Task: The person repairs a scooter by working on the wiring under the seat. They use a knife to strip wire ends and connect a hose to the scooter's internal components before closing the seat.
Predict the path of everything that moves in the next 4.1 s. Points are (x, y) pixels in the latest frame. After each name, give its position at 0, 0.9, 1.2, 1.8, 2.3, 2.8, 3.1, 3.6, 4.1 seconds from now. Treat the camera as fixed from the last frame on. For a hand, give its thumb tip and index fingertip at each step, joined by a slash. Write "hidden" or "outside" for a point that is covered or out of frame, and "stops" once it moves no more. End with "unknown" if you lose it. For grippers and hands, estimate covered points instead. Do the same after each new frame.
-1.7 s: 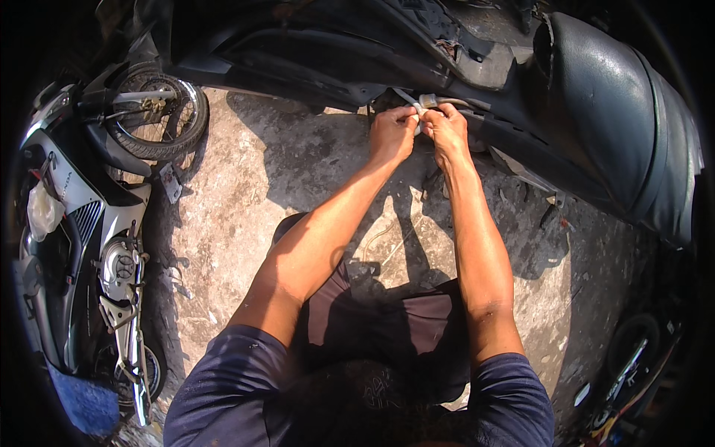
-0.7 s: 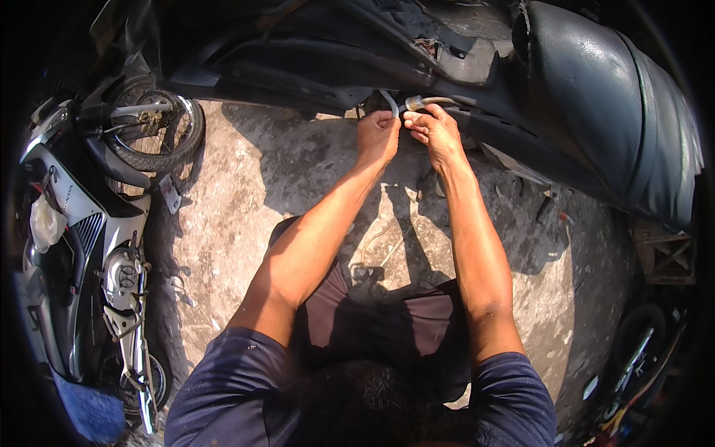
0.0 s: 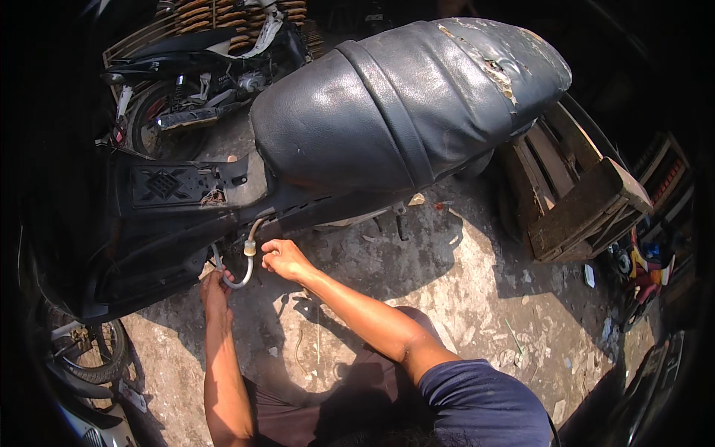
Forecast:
worn black scooter seat: (408, 101) (408, 101) (408, 101) (408, 101) (431, 120) outside hidden hidden hidden
left hand: (218, 268)/(222, 265) (190, 393)/(189, 386) outside outside (183, 421)/(198, 419) unknown
right hand: (266, 256)/(263, 249) (355, 345)/(350, 344) (443, 317)/(434, 316) (534, 113)/(531, 139) (556, 85)/(544, 105) unknown

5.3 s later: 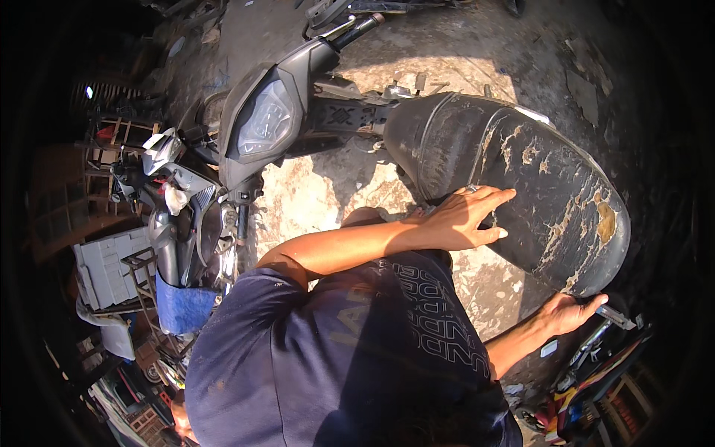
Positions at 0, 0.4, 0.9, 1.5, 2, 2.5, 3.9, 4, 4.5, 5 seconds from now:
worn black scooter seat: (514, 179) (497, 157) (497, 157) (497, 157) (497, 157) (497, 157) (497, 157) (497, 157) (497, 157) (486, 148)
black and blue utility knife: (614, 316) (621, 244) (566, 228) (483, 237) (419, 279) (441, 270) hidden hidden (551, 209) (561, 216)
short olive hose piece: hidden hidden hidden hidden hidden (385, 195) (411, 253) (413, 247) (533, 199) (536, 224)
left hand: (497, 235)/(508, 190) (354, 210)/(349, 203) (335, 241)/(330, 238) (342, 249)/(340, 248) (368, 208)/(368, 209) (383, 194)/(384, 189) (406, 264)/(394, 239) (409, 258)/(400, 233) (492, 218)/(483, 185) (496, 223)/(486, 207)
right hand: (608, 295)/(604, 275) (614, 231)/(609, 237) (585, 215)/(582, 225) (473, 238)/(475, 247) (412, 282)/(415, 290) (432, 274)/(432, 279) (403, 252)/(395, 239) (406, 246)/(398, 233) (542, 219)/(534, 218) (587, 198)/(589, 203)

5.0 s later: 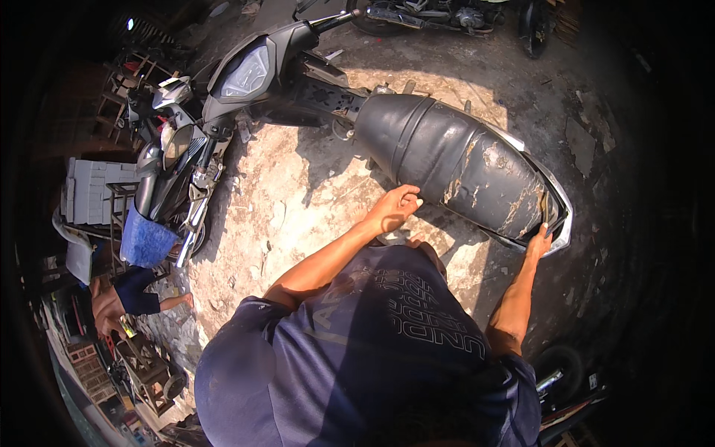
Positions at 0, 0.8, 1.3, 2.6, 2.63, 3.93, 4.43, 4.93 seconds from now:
worn black scooter seat: (456, 162) (380, 158) (298, 122) (458, 175) (456, 171) (448, 167) (447, 166) (453, 163)
black and blue utility knife: (483, 199) (445, 147) (442, 134) hidden hidden hidden hidden hidden
short olive hose piece: (453, 202) (364, 232) (421, 143) hidden hidden hidden hidden hidden
left hand: (420, 204)/(417, 191) (357, 252)/(304, 184) (235, 177)/(221, 155) (422, 226)/(426, 205) (422, 226)/(426, 206) (390, 199)/(389, 187) (365, 204)/(361, 195) (344, 195)/(337, 189)
right hand: (545, 221)/(550, 231) (431, 207)/(414, 194) (429, 140)/(431, 143) (551, 219)/(551, 222) (553, 213)/(553, 215) (520, 209)/(549, 219) (534, 189)/(551, 189) (531, 175)/(546, 175)

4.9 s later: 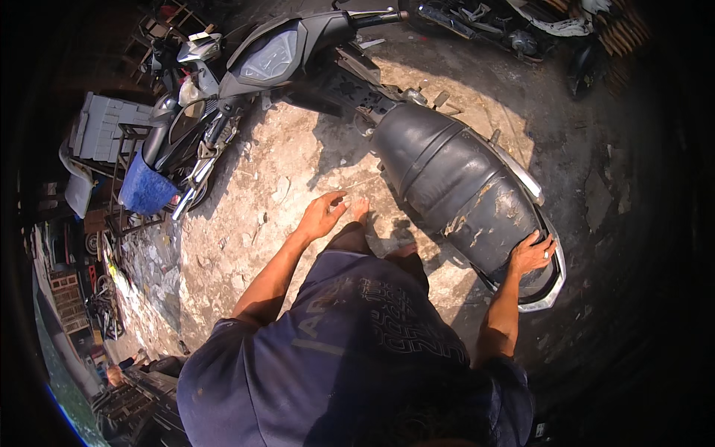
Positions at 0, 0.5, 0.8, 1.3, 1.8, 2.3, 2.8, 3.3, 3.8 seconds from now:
dark grey scooter: (374, 106) (375, 108) (388, 108) (341, 93) (365, 66) (362, 43) (348, 16) (341, 8) outside
left hand: (346, 203)/(341, 194) (225, 135)/(205, 127) (244, 126)/(237, 119) (237, 128)/(236, 128) (231, 54)/(233, 44) outside outside stops
right hand: (538, 230)/(553, 235) (476, 119)/(493, 106) (397, 48)/(393, 16) (382, 49)/(383, 17) (394, 17)/(402, 4) outside outside outside outside

